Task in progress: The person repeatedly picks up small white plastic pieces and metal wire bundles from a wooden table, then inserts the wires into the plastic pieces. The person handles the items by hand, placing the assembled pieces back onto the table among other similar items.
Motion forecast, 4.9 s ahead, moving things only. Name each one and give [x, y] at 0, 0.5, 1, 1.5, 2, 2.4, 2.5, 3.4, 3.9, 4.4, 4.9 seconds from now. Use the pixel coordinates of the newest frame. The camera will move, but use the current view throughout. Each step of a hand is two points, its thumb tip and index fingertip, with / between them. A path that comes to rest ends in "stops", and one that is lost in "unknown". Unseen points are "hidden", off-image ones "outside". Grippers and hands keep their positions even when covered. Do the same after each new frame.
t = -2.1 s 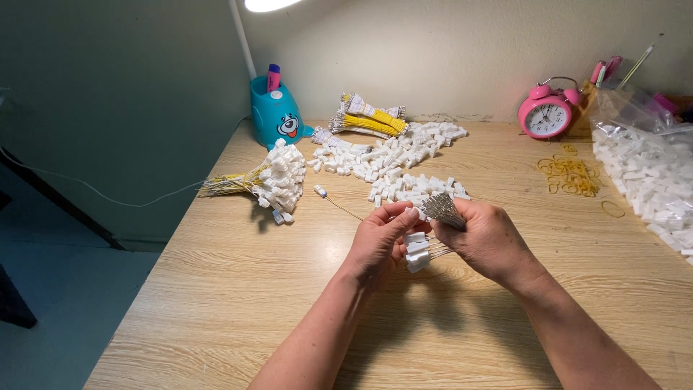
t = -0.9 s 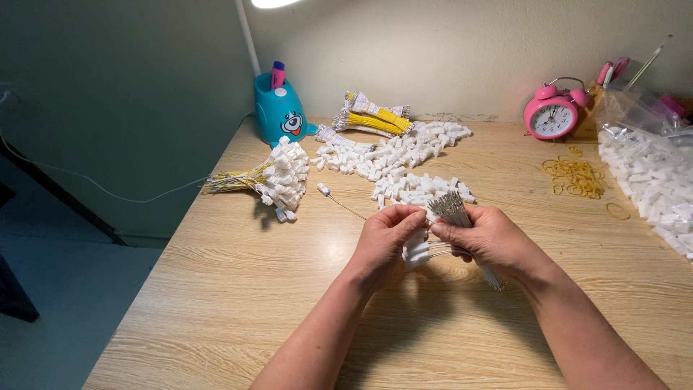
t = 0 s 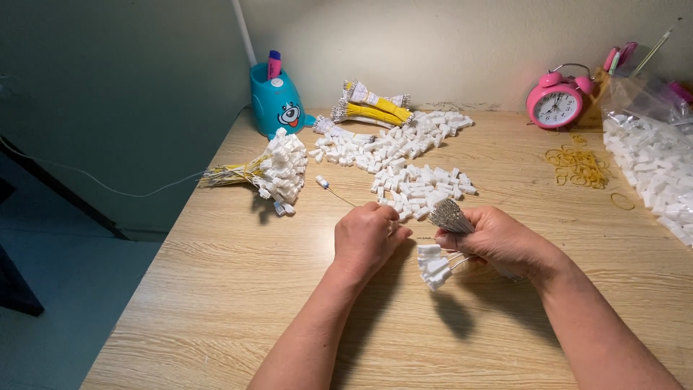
bundle of white wires with metal tips: [455, 224] [457, 221] [456, 216] [457, 212] [456, 212] [456, 214] [456, 214] [457, 211] [462, 213] [456, 216] [461, 209]
small white plastic connector: hidden [399, 205] [400, 198] [411, 203] [417, 203] [424, 207] [424, 207] [427, 208] [417, 224] hidden hidden
left hand: [403, 232]/[395, 220] [407, 213]/[406, 195] [407, 199]/[400, 193] [408, 196]/[405, 189] [411, 200]/[409, 192] [417, 204]/[412, 196] [416, 204]/[412, 196] [423, 206]/[417, 200] [421, 206]/[426, 199] [427, 207]/[427, 206] [424, 212]/[423, 214]
right hand: [432, 242]/[449, 242] [431, 235]/[448, 239] [432, 224]/[446, 232] [438, 217]/[451, 224] [442, 217]/[449, 218] [439, 221]/[450, 225] [440, 221]/[448, 224] [434, 214]/[447, 223] [433, 220]/[443, 228] [433, 231]/[441, 232] [434, 214]/[442, 218]

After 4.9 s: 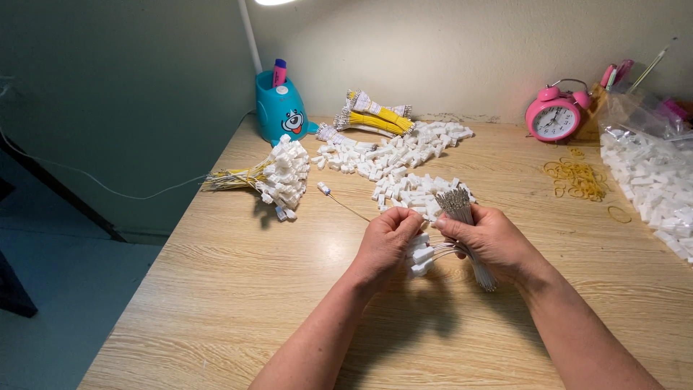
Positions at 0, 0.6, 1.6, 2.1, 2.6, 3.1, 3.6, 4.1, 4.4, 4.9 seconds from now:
bundle of white wires with metal tips: [460, 217] [456, 219] [445, 235] [449, 229] [460, 216] [461, 215] [460, 216] [454, 222] stops
small white plastic connector: hidden hidden hidden [397, 204] [413, 216] [410, 209] [412, 216] [419, 223] stops
left hand: [423, 220]/[423, 221] [428, 222]/[426, 223] [392, 229]/[384, 216] [398, 212]/[400, 194] [416, 225]/[415, 203] [408, 213]/[408, 201] [406, 213]/[413, 208] [411, 219]/[417, 214] [414, 219]/[418, 213] [420, 218]/[422, 212]
right hand: [433, 222]/[441, 226] [432, 228]/[444, 234] [431, 255]/[441, 256] [432, 248]/[444, 250] [440, 232]/[450, 234] [444, 230]/[454, 236] [444, 230]/[454, 234] [441, 234]/[455, 239] [439, 236]/[452, 243] [436, 231]/[448, 239]

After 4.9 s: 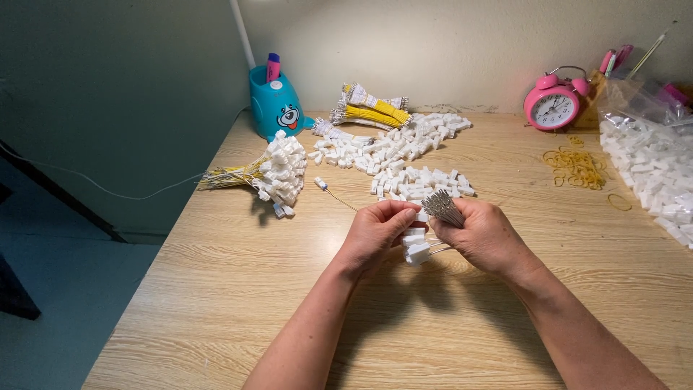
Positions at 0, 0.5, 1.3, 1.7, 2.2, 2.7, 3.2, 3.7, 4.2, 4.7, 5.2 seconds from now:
small white plastic connector: [421, 216] [407, 234] hidden hidden hidden hidden hidden hidden hidden hidden hidden
left hand: [417, 211]/[420, 205] [415, 223]/[420, 223] [425, 214]/[420, 218] [413, 211]/[412, 218] [405, 224]/[407, 220] [404, 230]/[407, 230] [401, 214]/[406, 207] [400, 217]/[406, 206] [400, 217]/[405, 207] [403, 219]/[409, 211] [408, 223]/[412, 216]
right hand: [434, 224]/[446, 231] [430, 227]/[438, 231] [426, 228]/[435, 231] [431, 235]/[442, 237] [437, 242]/[451, 243] [435, 242]/[452, 244] [430, 235]/[447, 239] [433, 229]/[447, 239] [436, 231]/[451, 243] stops

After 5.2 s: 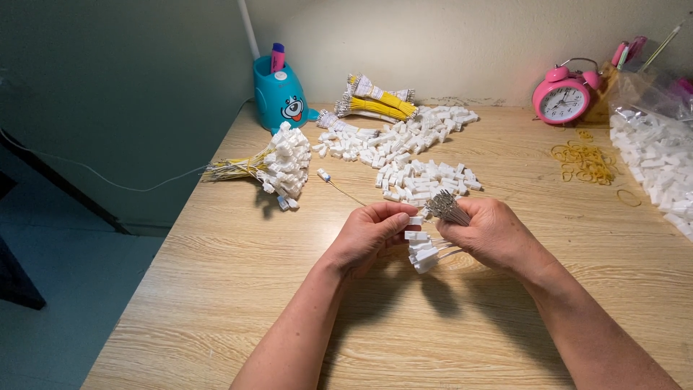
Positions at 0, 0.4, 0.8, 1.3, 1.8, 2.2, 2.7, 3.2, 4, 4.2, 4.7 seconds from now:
right hand: [436, 227]/[456, 238] [437, 229]/[455, 239] [433, 231]/[449, 239] [433, 226]/[448, 234] [429, 233]/[442, 240] [425, 233]/[442, 242] [434, 219]/[439, 221] [442, 233]/[447, 231] stops

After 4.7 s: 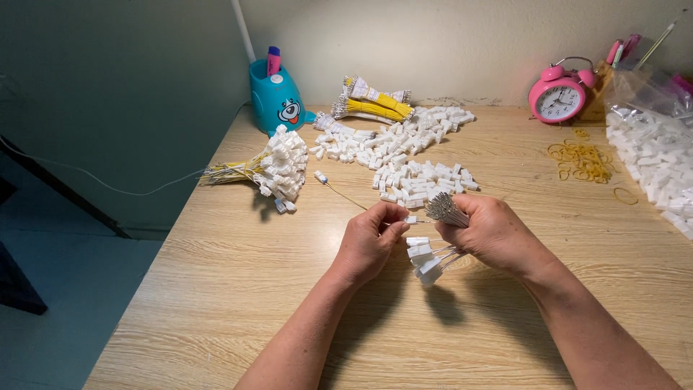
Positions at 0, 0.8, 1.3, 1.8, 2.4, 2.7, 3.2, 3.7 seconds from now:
small white plastic connector: [410, 220] [413, 221] [418, 224] [419, 227] [415, 233] [411, 235] hidden hidden
left hand: [406, 225]/[407, 216] [408, 226]/[407, 215] [411, 229]/[412, 218] [411, 226]/[413, 218] [411, 239]/[413, 227] [407, 209]/[416, 205] [420, 221]/[420, 222] [410, 218]/[415, 223]
right hand: [438, 230]/[446, 230] [438, 231]/[445, 233] [436, 235]/[443, 237] [431, 235]/[438, 239] [423, 236]/[433, 241] [412, 236]/[423, 240] [422, 238]/[427, 237] [428, 229]/[428, 228]

